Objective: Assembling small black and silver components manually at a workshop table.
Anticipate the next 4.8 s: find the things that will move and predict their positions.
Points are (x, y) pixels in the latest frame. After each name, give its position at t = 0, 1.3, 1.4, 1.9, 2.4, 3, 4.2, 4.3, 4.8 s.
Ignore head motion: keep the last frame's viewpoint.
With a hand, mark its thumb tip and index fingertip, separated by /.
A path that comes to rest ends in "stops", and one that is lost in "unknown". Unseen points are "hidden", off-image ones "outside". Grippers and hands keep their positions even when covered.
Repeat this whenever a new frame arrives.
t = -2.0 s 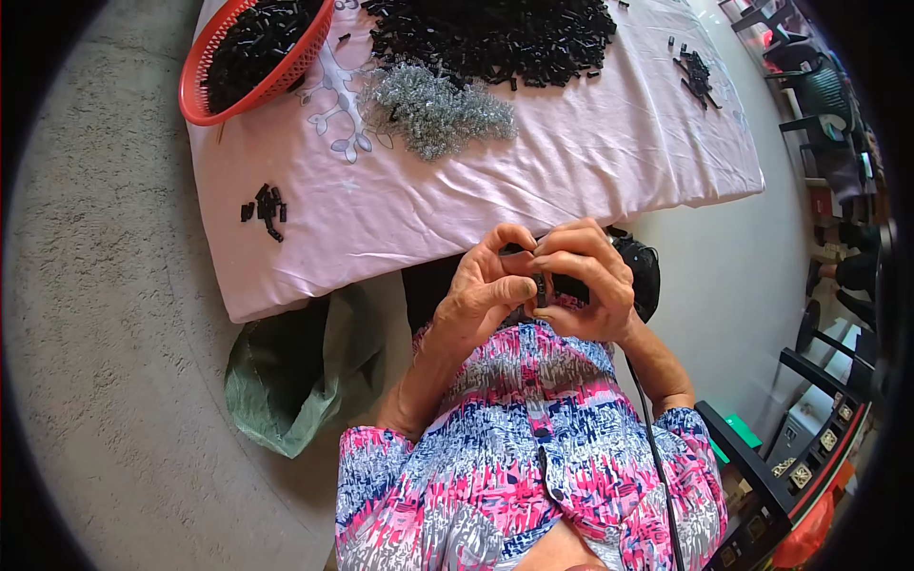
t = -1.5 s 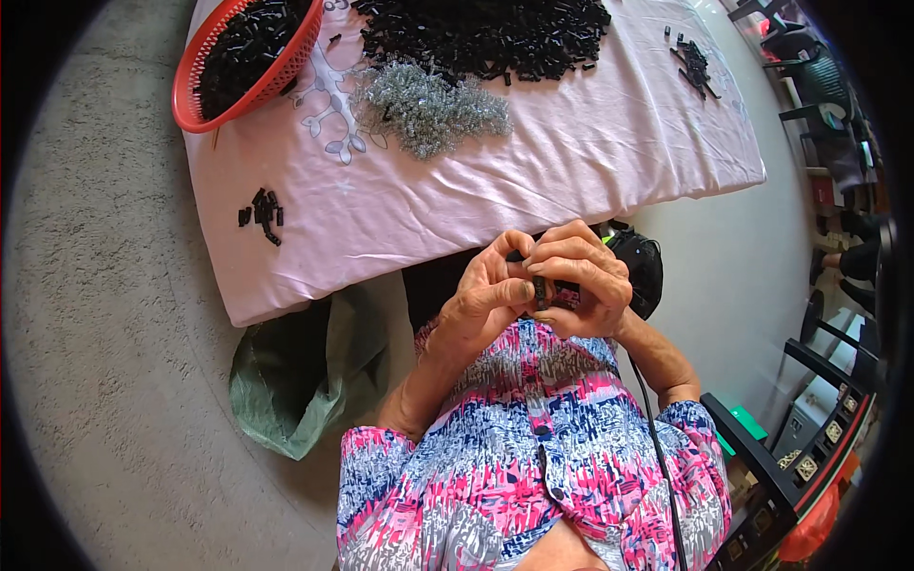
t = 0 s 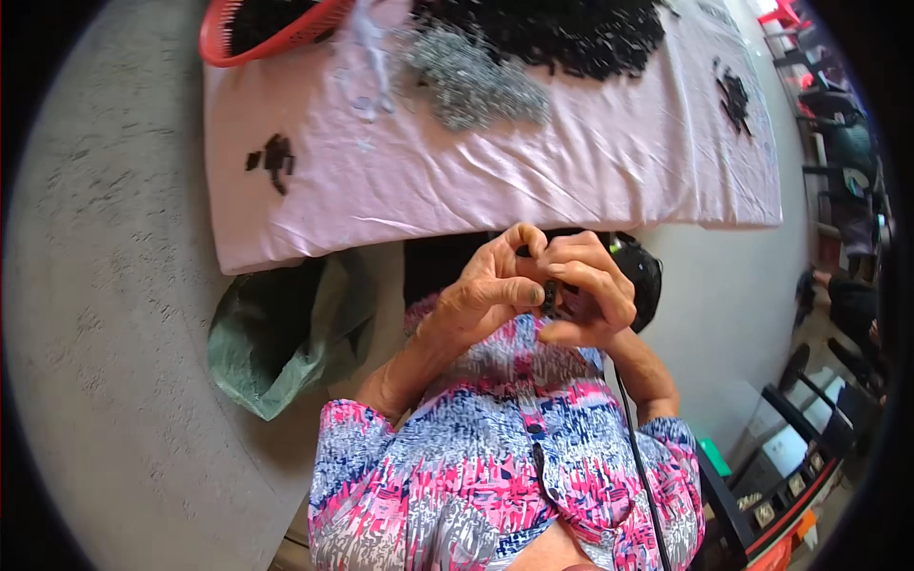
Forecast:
black plastic socket: hidden hidden hidden hidden hidden (481, 192) (517, 194) (521, 194) (542, 184)
left hand: (535, 291)/(540, 245) (496, 40)/(497, 34) (518, 23)/(519, 21) outside outside (474, 184)/(476, 180) (509, 200)/(515, 187) (518, 193)/(523, 182) (541, 185)/(542, 176)
right hand: (533, 338)/(556, 263) (621, 180)/(630, 173) (620, 180)/(628, 173) (619, 183)/(628, 176) (622, 185)/(628, 176) (584, 122)/(583, 113) (559, 180)/(555, 170) (558, 184)/(554, 172) (562, 194)/(561, 184)

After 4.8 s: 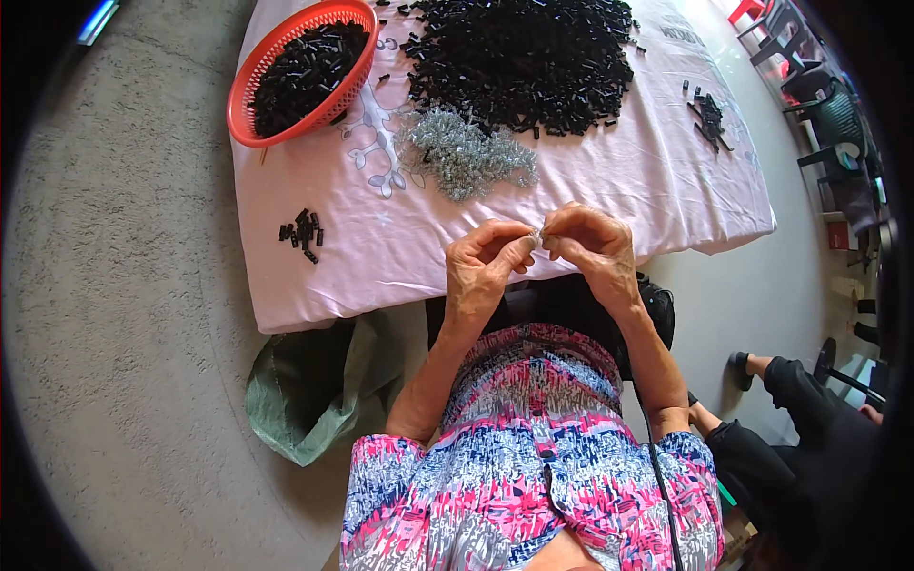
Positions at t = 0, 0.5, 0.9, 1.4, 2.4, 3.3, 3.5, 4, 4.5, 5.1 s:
black plastic socket: (531, 238) (517, 233) (527, 258) (531, 271) (519, 264) (541, 288) (541, 290) (547, 297) (551, 306) (552, 328)
small silver bulb: (540, 236) (550, 242) (540, 259) hidden hidden hidden hidden hidden hidden hidden
small black plastic insert: hidden hidden hidden hidden (574, 249) (556, 298) (557, 300) (554, 309) (557, 319) hidden
left hand: (530, 240)/(531, 231) (506, 239)/(506, 222) (512, 260)/(513, 247) (516, 274)/(518, 263) (505, 271)/(508, 252) (527, 292)/(532, 276) (528, 292)/(534, 278) (535, 301)/(543, 283) (539, 306)/(547, 291) (542, 320)/(543, 279)
right hand: (550, 244)/(548, 235) (560, 245)/(555, 236) (548, 268)/(547, 254) (546, 280)/(536, 256) (590, 256)/(574, 237) (566, 312)/(565, 297) (565, 312)/(564, 298) (557, 321)/(564, 307) (557, 330)/(567, 315) (548, 342)/(549, 298)

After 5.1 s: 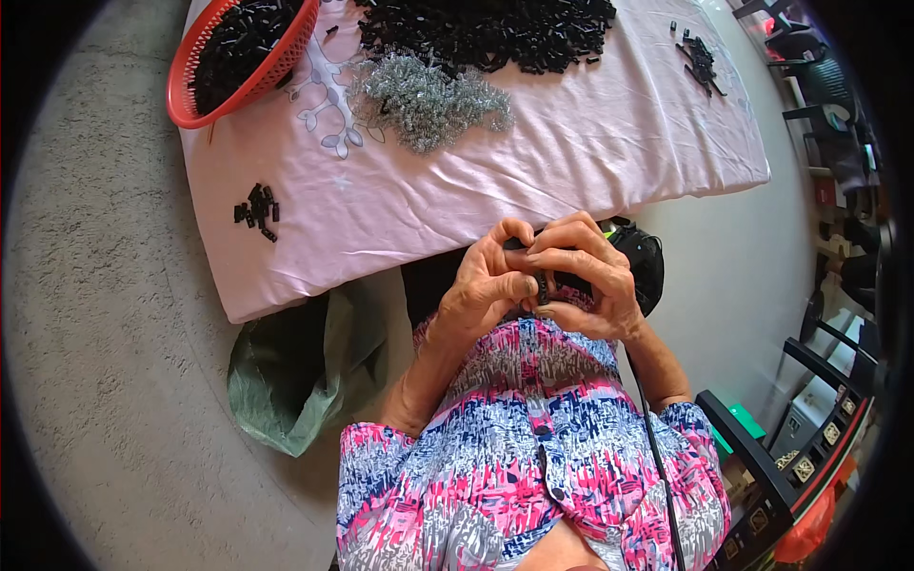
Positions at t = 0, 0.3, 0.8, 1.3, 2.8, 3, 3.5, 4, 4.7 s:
left hand: (530, 279)/(528, 233) (533, 287)/(531, 241) (535, 297)/(536, 251) (527, 290)/(534, 245) (442, 71)/(442, 63) (450, 68)/(450, 60) (452, 16)/(455, 12) outside (453, 100)/(453, 85)
right hand: (539, 303)/(537, 255) (538, 310)/(536, 266) (544, 308)/(544, 279) (533, 302)/(533, 269) (582, 184)/(584, 175) (578, 187)/(582, 176) (577, 189)/(580, 179) (583, 189)/(583, 179) (575, 188)/(572, 176)

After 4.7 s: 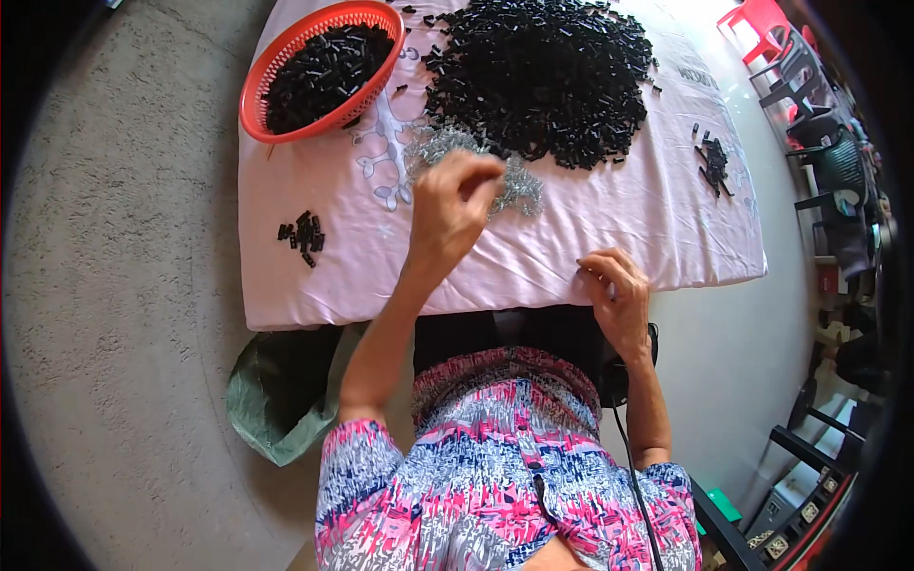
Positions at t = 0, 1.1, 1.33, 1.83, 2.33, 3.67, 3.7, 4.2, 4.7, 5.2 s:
black plastic socket: hidden (488, 256) (494, 258) (496, 285) (502, 291) (500, 267) (500, 267) (498, 262) (500, 264) (509, 283)
small silver bulb: hidden hidden hidden (544, 224) (539, 291) hidden hidden hidden hidden hidden
left hand: (493, 180)/(496, 166) (492, 265)/(491, 246) (496, 267)/(498, 246) (492, 296)/(492, 266) (492, 300)/(494, 273) (485, 277)/(493, 261) (485, 275)/(493, 259) (478, 268)/(493, 255) (480, 268)/(493, 253) (497, 291)/(505, 270)
right hand: (584, 273)/(583, 262) (581, 238)/(580, 227) (570, 239)/(572, 227) (552, 236)/(555, 228) (553, 299)/(549, 290) (542, 163)/(542, 155) (541, 162)/(541, 154) (561, 171)/(558, 161) (552, 161)/(548, 155) (558, 291)/(554, 283)

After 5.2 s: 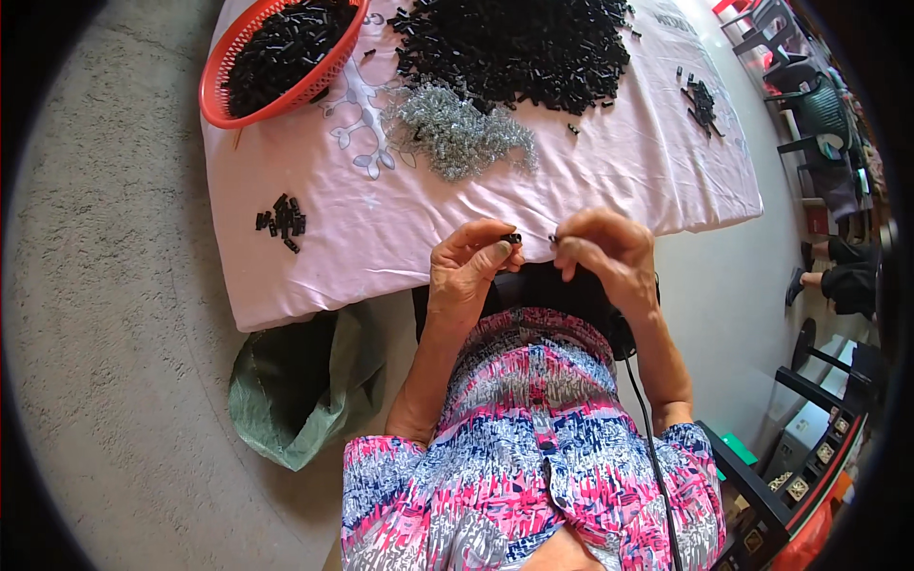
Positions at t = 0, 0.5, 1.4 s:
black plastic socket: (511, 238) (534, 276) (548, 287)
small black plastic insert: (553, 238) (563, 280) (562, 295)
left hand: (499, 248)/(505, 226) (526, 283)/(526, 261) (543, 301)/(541, 277)
right hand: (564, 242)/(559, 234) (573, 284)/(568, 276) (570, 299)/(568, 293)

